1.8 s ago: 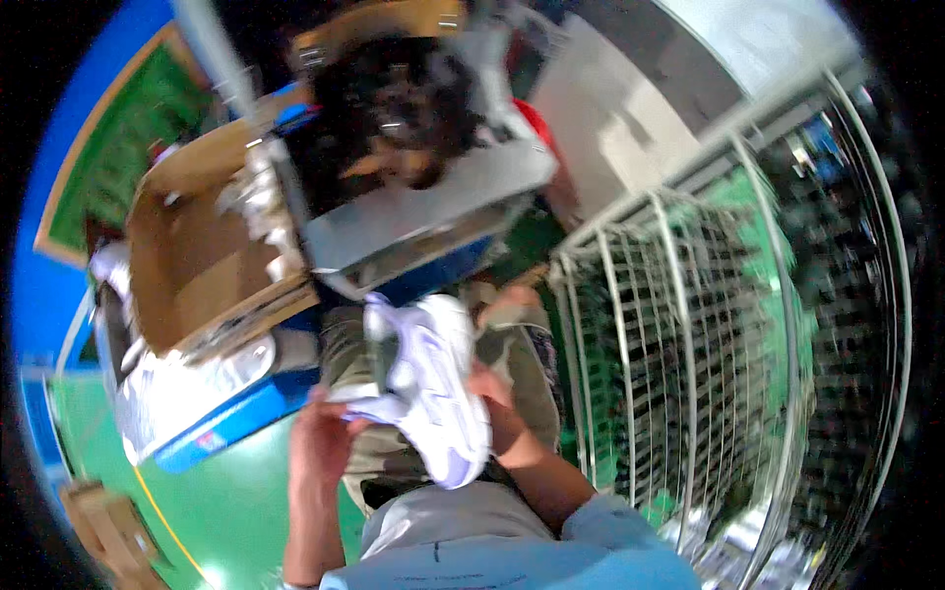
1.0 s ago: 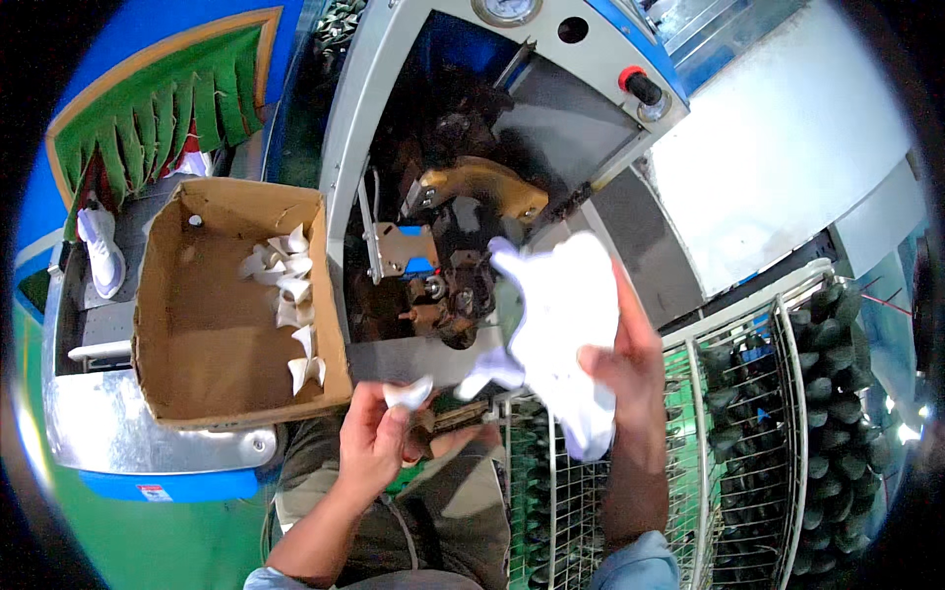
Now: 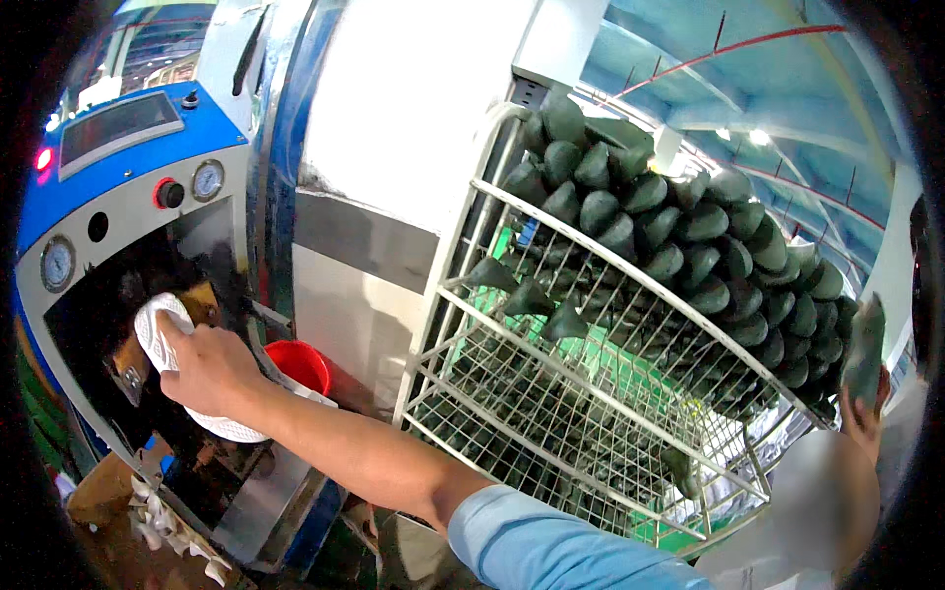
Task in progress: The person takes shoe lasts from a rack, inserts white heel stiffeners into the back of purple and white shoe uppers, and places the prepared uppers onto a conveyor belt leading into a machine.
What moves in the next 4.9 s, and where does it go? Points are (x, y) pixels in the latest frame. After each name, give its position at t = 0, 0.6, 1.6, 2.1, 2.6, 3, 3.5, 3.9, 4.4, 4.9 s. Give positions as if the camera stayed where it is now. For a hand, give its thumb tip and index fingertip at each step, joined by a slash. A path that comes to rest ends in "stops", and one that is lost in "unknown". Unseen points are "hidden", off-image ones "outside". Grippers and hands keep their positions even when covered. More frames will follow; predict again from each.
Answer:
white and purple sneaker: (185, 361) (359, 577) outside outside outside hidden hidden hidden hidden hidden
dark green shoe last: hidden (224, 431) (542, 533) hidden hidden hidden hidden hidden hidden hidden
right hand: (180, 386)/(169, 318) (358, 577)/(308, 511) (538, 552)/(549, 541) (583, 523)/(584, 518) (543, 531)/(542, 535) (422, 492)/(418, 485) (398, 543)/(391, 538) (367, 560)/(356, 551) outside (451, 581)/outside

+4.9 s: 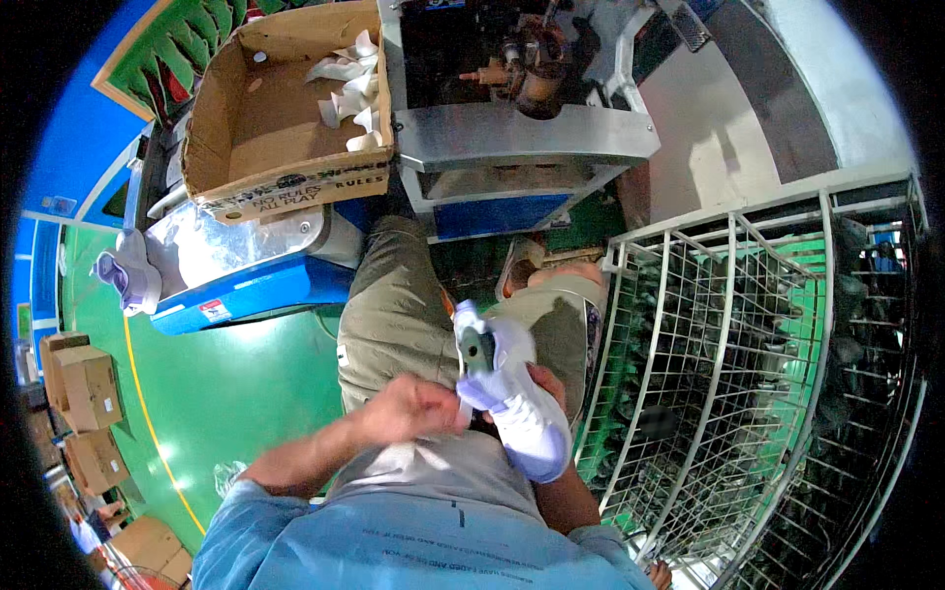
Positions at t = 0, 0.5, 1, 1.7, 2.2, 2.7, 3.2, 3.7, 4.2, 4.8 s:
white and purple sneaker: (130, 274) (130, 274) (130, 274) (130, 274) (130, 274) (130, 274) hidden hidden hidden (156, 254)
white and purple sneaker: (511, 391) (518, 330) outside outside (640, 107) (510, 287) (542, 356) (559, 362) (543, 352) (135, 205)
dark green shoe last: (475, 351) hidden hidden hidden outside (596, 8) (598, 390) hidden hidden hidden
small white curved insert: hidden hidden (541, 54) (281, 78) hidden hidden hidden hidden hidden hidden
left hand: (453, 431)/(453, 433) (476, 327)/(475, 304) (552, 64)/(540, 51) (297, 102)/(263, 82) (497, 172)/(549, 174) (515, 321)/(501, 302) (468, 387)/(468, 369) (485, 380)/(474, 366) (466, 389)/(449, 376) (142, 275)/(139, 268)
right hand: (534, 382)/(495, 369) (535, 370)/(551, 281) outside outside (652, 177)/(717, 97) outside/(578, 5) (580, 408)/(595, 408) (592, 471)/(597, 478) (616, 450)/(614, 449) (608, 327)/(613, 322)

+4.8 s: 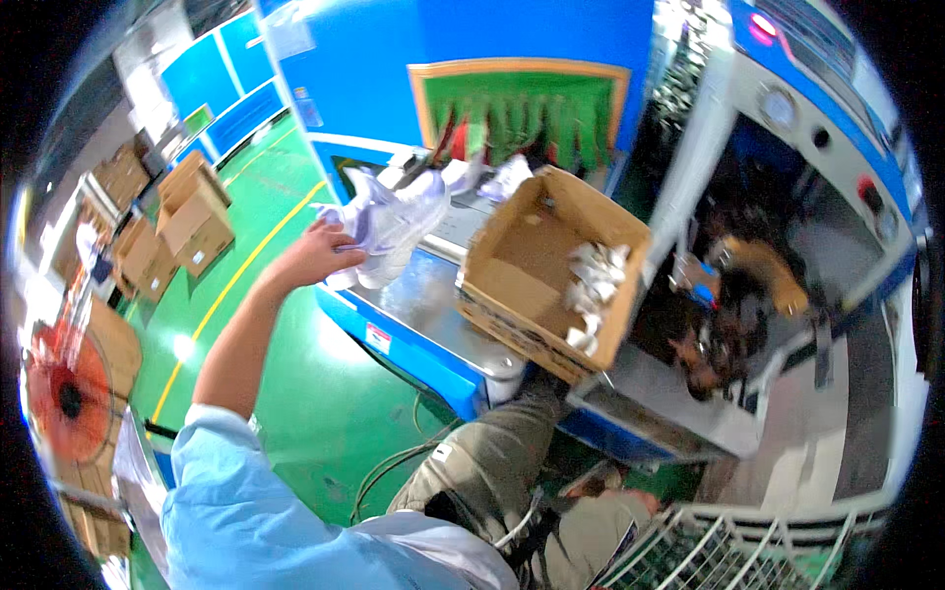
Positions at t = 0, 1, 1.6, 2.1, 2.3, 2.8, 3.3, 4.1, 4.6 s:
white and purple sneaker: (506, 178) (506, 178) (500, 174) (525, 251) (539, 296) (576, 449) (567, 502) (668, 448) (762, 383)
dark green shoe last: hidden hidden hidden hidden hidden hidden hidden (619, 451) (733, 350)
left hand: (355, 261)/(351, 250) (129, 532)/(131, 538) (543, 184)/(498, 178) (488, 279)/(473, 240) (513, 336)/(505, 295) (524, 455)/(525, 429) (527, 426)/(537, 447) (633, 413)/(641, 416) (633, 423)/(639, 442)
right hand: (631, 559)/(637, 557) (580, 469)/(584, 459) (591, 500)/(596, 494) (550, 452)/(558, 443) (481, 423)/(513, 387) (554, 482)/(625, 477) (579, 517)/(618, 472) (666, 510)/(721, 436) (762, 392)/(805, 353)

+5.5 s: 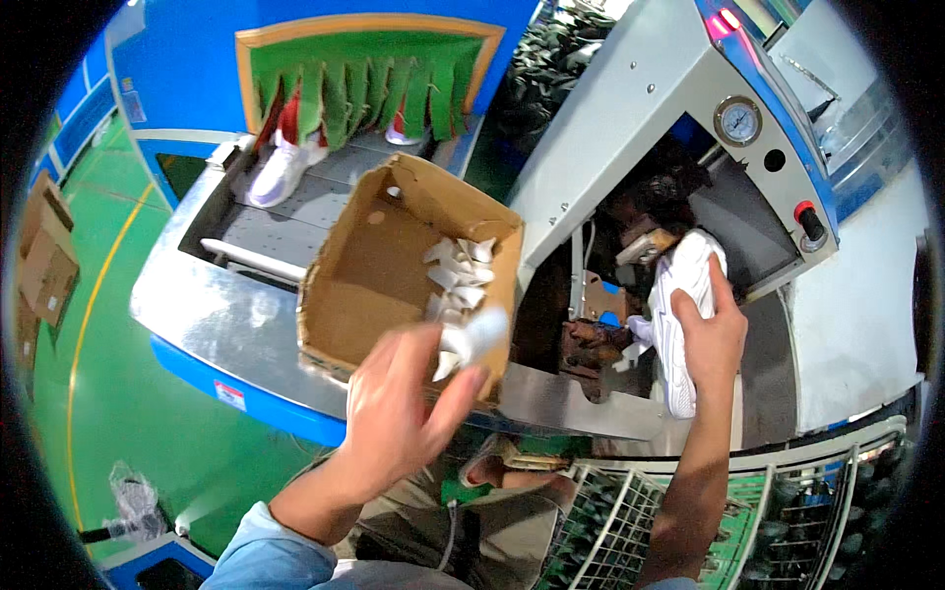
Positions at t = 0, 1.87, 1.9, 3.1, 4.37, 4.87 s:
white and purple sneaker: (685, 317) (504, 522) (510, 521) (498, 515) (190, 278) hidden
left hand: (467, 377)/(450, 344) (478, 555)/(484, 541) (480, 554)/(485, 540) (481, 550)/(483, 526) (189, 289)/(178, 273) unknown
right hand: (682, 297)/(716, 256) outside outside outside (593, 429)/(593, 434) (551, 399)/(560, 418)

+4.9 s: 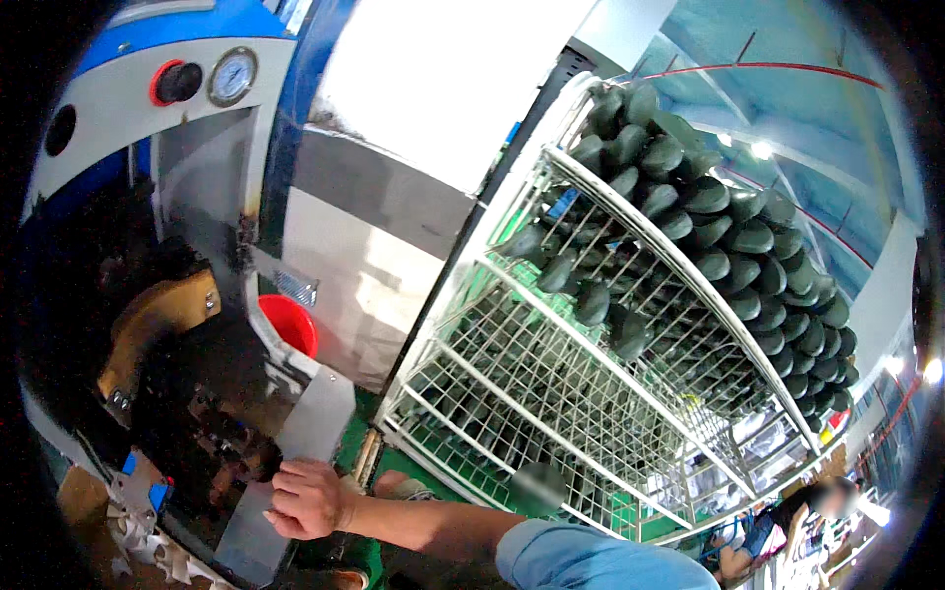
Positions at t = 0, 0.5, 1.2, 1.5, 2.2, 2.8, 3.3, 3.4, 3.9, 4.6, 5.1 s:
white and purple sneaker: hidden hidden outside outside (243, 547) (200, 356) (345, 540) outside (354, 589) (203, 385) (189, 380)
dark green shoe last: hidden hidden hidden outside (242, 408) (276, 474) (303, 515) (308, 521) (335, 497) hidden hidden
small white curved insert: hidden hidden hidden hidden (341, 521) (261, 470) hidden hidden hidden hidden hidden
right hand: (267, 506)/(292, 505) (271, 571)/(257, 537) (436, 584)/outside (468, 582)/(416, 549) (306, 421)/(272, 292) (181, 319)/(172, 232) (339, 472)/(302, 395) (380, 489)/(335, 434) (395, 490)/(352, 433) (196, 356)/(171, 268) (199, 323)/(179, 224)

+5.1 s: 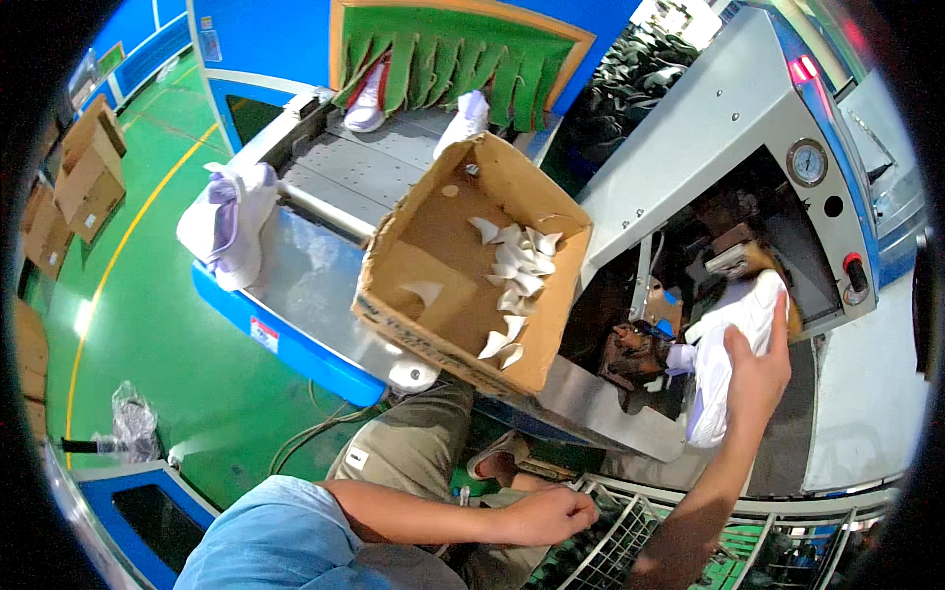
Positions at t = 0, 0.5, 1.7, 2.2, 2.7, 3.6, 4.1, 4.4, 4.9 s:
white and purple sneaker: (732, 351) (599, 538) (515, 533) (526, 553) (500, 550) (205, 265) hidden hidden hidden
dark green shoe last: hidden (712, 384) outside hidden hidden hidden hidden hidden hidden
left hand: (592, 516)/(585, 516) (602, 485)/(609, 528) (480, 538)/(482, 523) (493, 559)/(498, 553) (451, 563)/(459, 548) (205, 278)/(193, 275) unknown
right hand: (737, 339)/(781, 301) (671, 509)/(703, 487) outside outside outside (581, 514)/(582, 506) (465, 442)/(468, 427) (493, 470)/(500, 459) (524, 524)/(527, 519)

